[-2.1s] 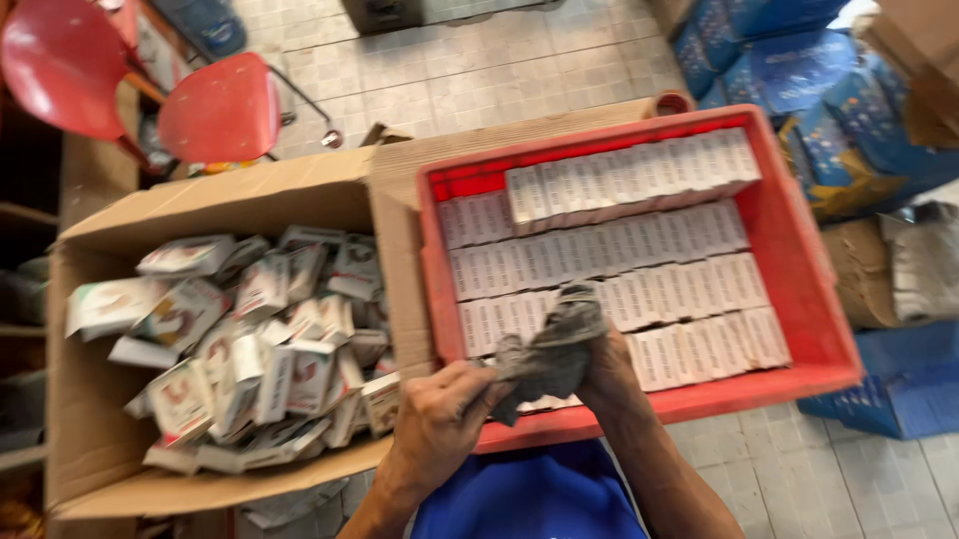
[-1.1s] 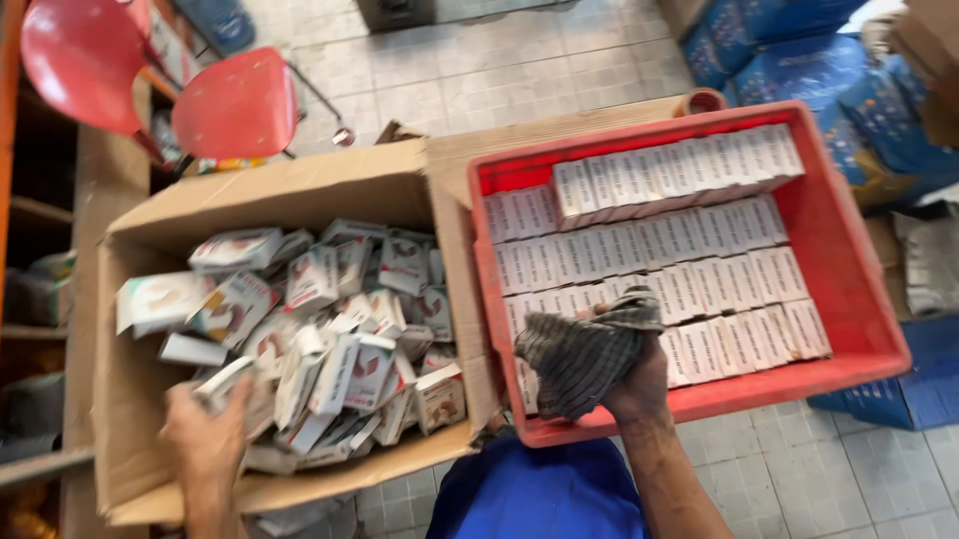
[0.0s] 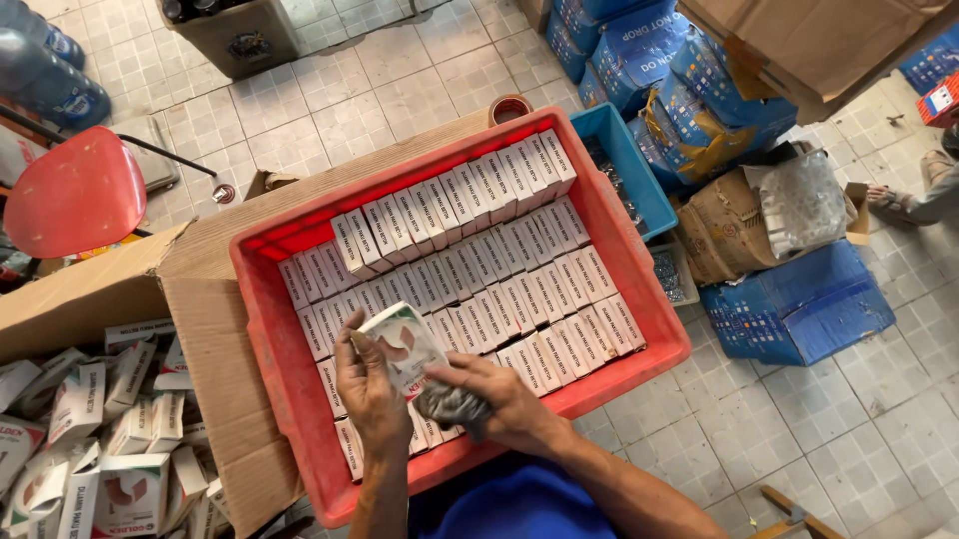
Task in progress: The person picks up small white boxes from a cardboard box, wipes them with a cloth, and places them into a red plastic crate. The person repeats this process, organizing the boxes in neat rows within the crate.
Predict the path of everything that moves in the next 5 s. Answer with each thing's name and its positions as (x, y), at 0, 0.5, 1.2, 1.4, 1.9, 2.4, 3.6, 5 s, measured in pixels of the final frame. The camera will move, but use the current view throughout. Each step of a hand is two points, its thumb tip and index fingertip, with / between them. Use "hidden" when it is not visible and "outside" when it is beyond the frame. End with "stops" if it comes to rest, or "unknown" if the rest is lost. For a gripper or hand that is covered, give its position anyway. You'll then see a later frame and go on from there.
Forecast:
gray checkered cloth: (450, 404) (471, 332) (458, 323) (423, 359) (406, 389) (427, 418) (434, 406) (280, 506)
small white box: (402, 344) (465, 378) (398, 376) (393, 345) (388, 345) (379, 374) (335, 244) (322, 271)
left hand: (363, 346)/(371, 323) (486, 388)/(445, 330) (406, 385)/(406, 355) (378, 371)/(410, 344) (369, 363)/(395, 319) (343, 358)/(391, 339) (337, 225)/(341, 272) (175, 477)/(175, 478)
right hand: (451, 415)/(438, 368) (456, 352)/(458, 328) (453, 343)/(447, 308) (399, 407)/(385, 359) (395, 420)/(390, 357) (412, 426)/(411, 365) (451, 417)/(420, 375) (311, 455)/(319, 470)

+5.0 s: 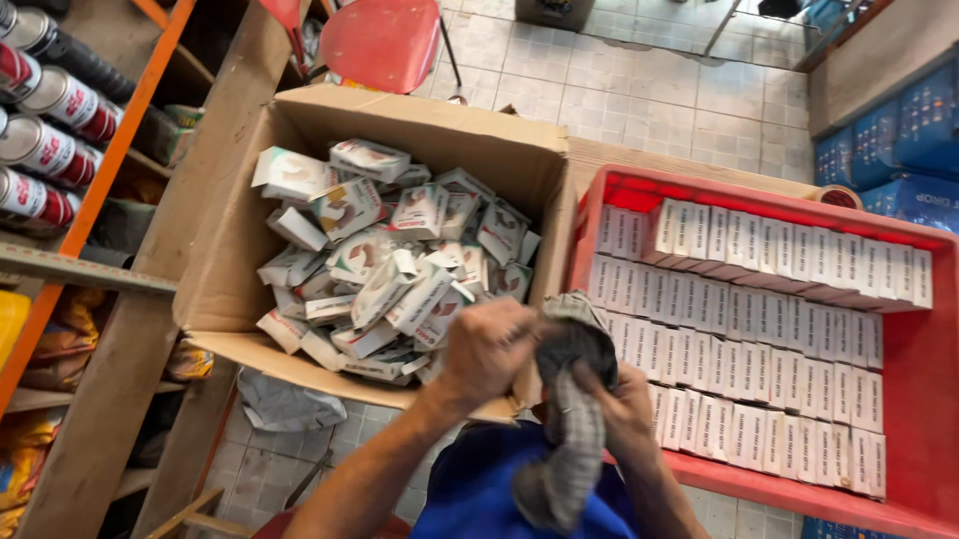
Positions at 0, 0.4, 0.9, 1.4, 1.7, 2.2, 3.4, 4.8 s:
gray checkered cloth: (569, 404) (580, 369) (615, 370) (927, 372) outside outside outside (940, 368)
small white box: (297, 228) (298, 226) (299, 249) (572, 320) (744, 366) (771, 386) (728, 341) (711, 356)
left hand: (550, 329)/(534, 328) (313, 218)/(285, 230) (313, 269)/(295, 256) (707, 408)/(690, 372) (718, 398)/(720, 330) (729, 404)/(763, 364) (727, 357)/(727, 368) (621, 256)/(595, 248)
right hand: (581, 378)/(573, 394) (618, 359)/(609, 344) (635, 375)/(625, 356) (708, 380)/(728, 339) (829, 396)/(803, 380) (802, 406)/(785, 380) (716, 399)/(750, 357) (715, 384)/(752, 344)

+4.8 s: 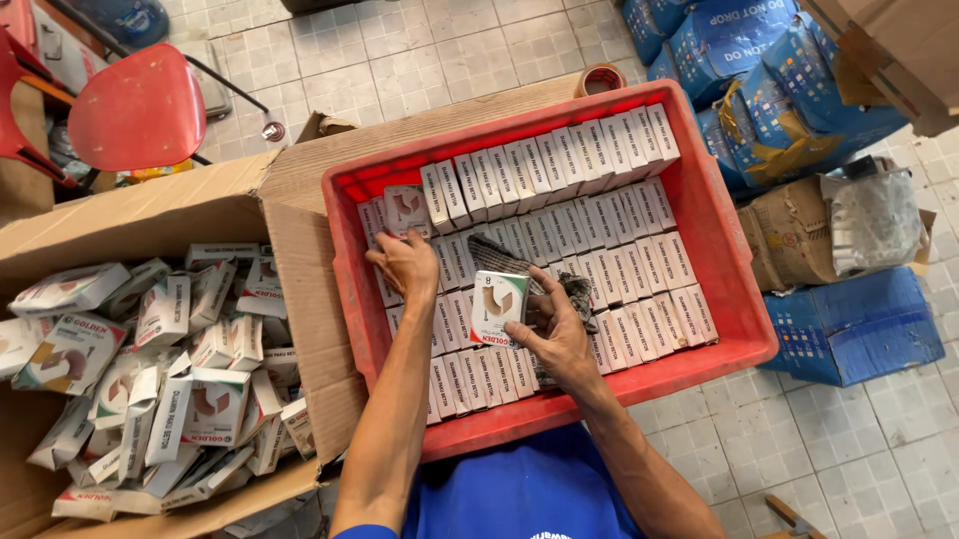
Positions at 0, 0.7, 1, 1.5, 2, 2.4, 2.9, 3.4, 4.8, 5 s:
gray checkered cloth: (554, 287) (510, 306) (510, 306) (510, 306) (531, 330) (520, 357) (206, 514) (257, 428) (398, 427) (420, 430)
small white box: (499, 308) (448, 254) (403, 197) (408, 202) (407, 198) (405, 202) stops
left hand: (412, 239)/(390, 241) (379, 230)/(400, 218) (371, 225)/(397, 209) (419, 211)/(401, 206) (422, 191)/(399, 209) (393, 202)/(396, 217) (435, 384)/(412, 398) (23, 354)/outside (213, 256)/(212, 256) (230, 277)/(229, 282)
right hand: (508, 335)/(537, 275) (446, 288)/(479, 225) (389, 223)/(396, 172) (478, 291)/(471, 264) (552, 374)/(544, 338) (528, 368)/(529, 335) (482, 327)/(467, 316) (472, 319)/(458, 318) (513, 372)/(503, 363) (513, 374)/(505, 363)

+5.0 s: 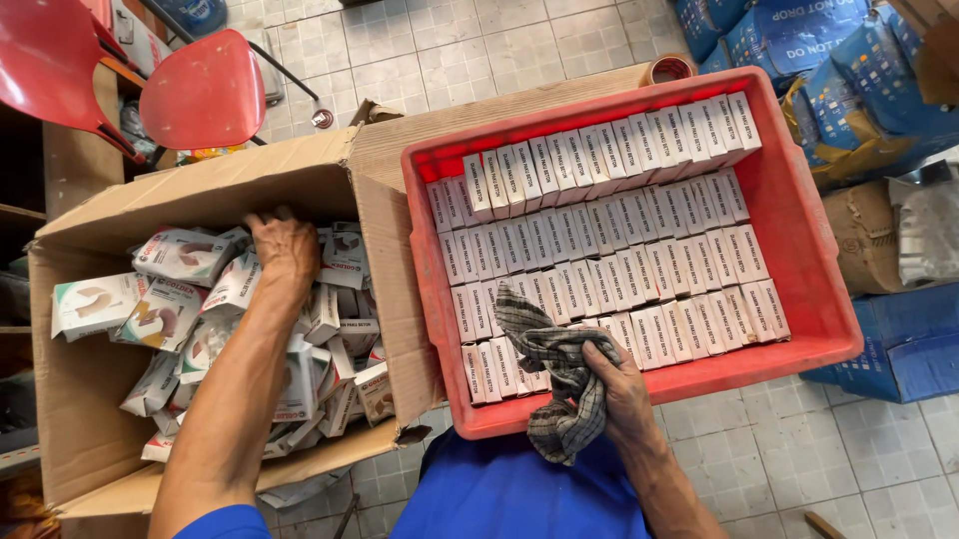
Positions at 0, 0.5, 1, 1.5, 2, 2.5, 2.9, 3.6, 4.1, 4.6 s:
gray checkered cloth: (563, 374) (615, 383) (911, 247) outside outside (852, 286) (748, 319) (755, 289) (714, 307) (696, 323)
small white box: hidden (298, 221) (484, 291) (567, 316) (577, 302) (613, 297) (451, 209) (455, 179) (453, 183) (453, 188)
left hand: (304, 249)/(301, 254) (285, 243)/(273, 230) (485, 329)/(498, 305) (546, 294)/(565, 290) (560, 297)/(574, 290) (623, 319)/(603, 299) (469, 226)/(444, 220) (467, 181)/(448, 191) (466, 183)/(440, 193) (568, 300)/(545, 270)
right hand: (587, 353)/(577, 342) (575, 353)/(565, 344) (499, 348)/(514, 276) (599, 340)/(617, 276) (642, 281)/(618, 255) (663, 276)/(608, 270) (583, 298)/(566, 332) (572, 301)/(559, 335) (596, 296)/(568, 302) (577, 322)/(561, 298)

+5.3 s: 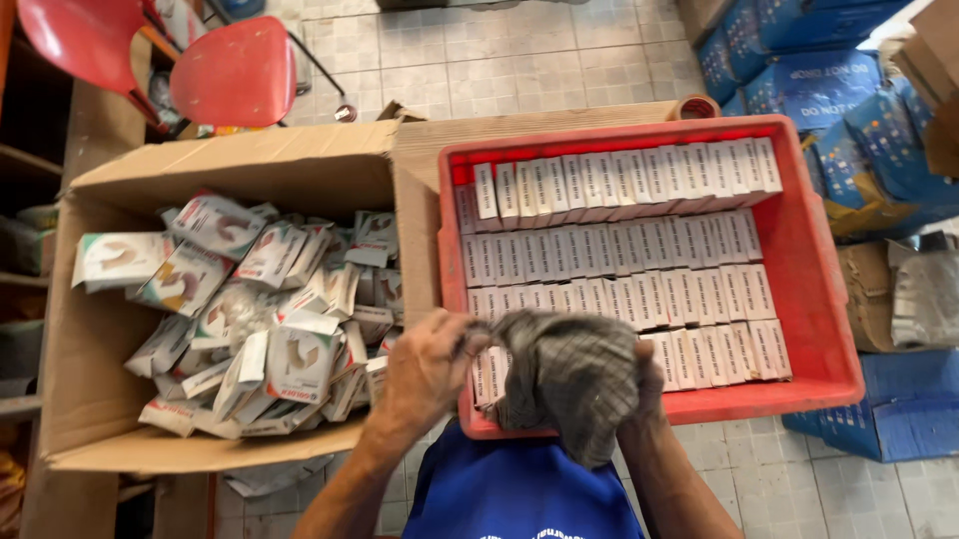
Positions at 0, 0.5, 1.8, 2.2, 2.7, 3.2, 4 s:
gray checkered cloth: (566, 374) (537, 353) (625, 324) (633, 309) (653, 308) (646, 317) (619, 321)
small white box: hidden hidden (564, 307) (590, 311) (589, 305) (607, 315) (592, 310)
left hand: (485, 346)/(473, 336) (376, 317)/(372, 309) (552, 293)/(553, 282) (573, 319)/(566, 293) (569, 314)/(565, 287) (621, 333)/(572, 305) (629, 339)/(577, 282)
right hand: (601, 352)/(561, 359) (619, 343)/(591, 358) (652, 316)/(657, 315) (631, 306)/(637, 298) (659, 295)/(661, 283) (643, 298)/(650, 283) (634, 325)/(625, 314)

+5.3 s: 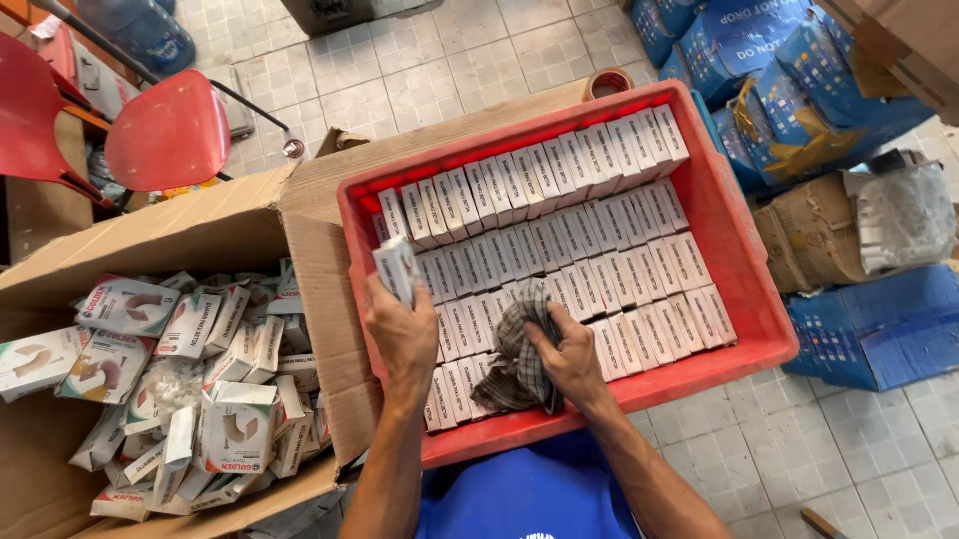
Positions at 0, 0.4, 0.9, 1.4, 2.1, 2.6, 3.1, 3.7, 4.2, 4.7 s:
gray checkered cloth: (518, 353) (516, 345) (516, 344) (518, 342) (488, 372) (474, 380) (428, 325) (557, 304) (615, 269) (651, 279)
small white box: (397, 273) (364, 203) (378, 210) stops
small white box: hidden hidden hidden hidden hidden hidden (378, 330) (525, 314) (572, 304) (593, 319)
left hand: (416, 285)/(398, 284) (379, 236)/(346, 212) (399, 233)/(378, 223) (420, 250)/(395, 235) (326, 377)/(319, 377) (331, 349)/(327, 346) (363, 356)/(423, 320) (481, 325)/(516, 277) (592, 323)/(560, 275) (585, 320)/(587, 319)
right hand: (523, 331)/(526, 322) (520, 324)/(521, 316) (521, 324)/(522, 316) (527, 321)/(525, 311) (498, 335)/(494, 309) (494, 352)/(494, 324) (428, 399)/(436, 365) (571, 332)/(569, 315) (632, 252)/(628, 253) (664, 275)/(650, 271)

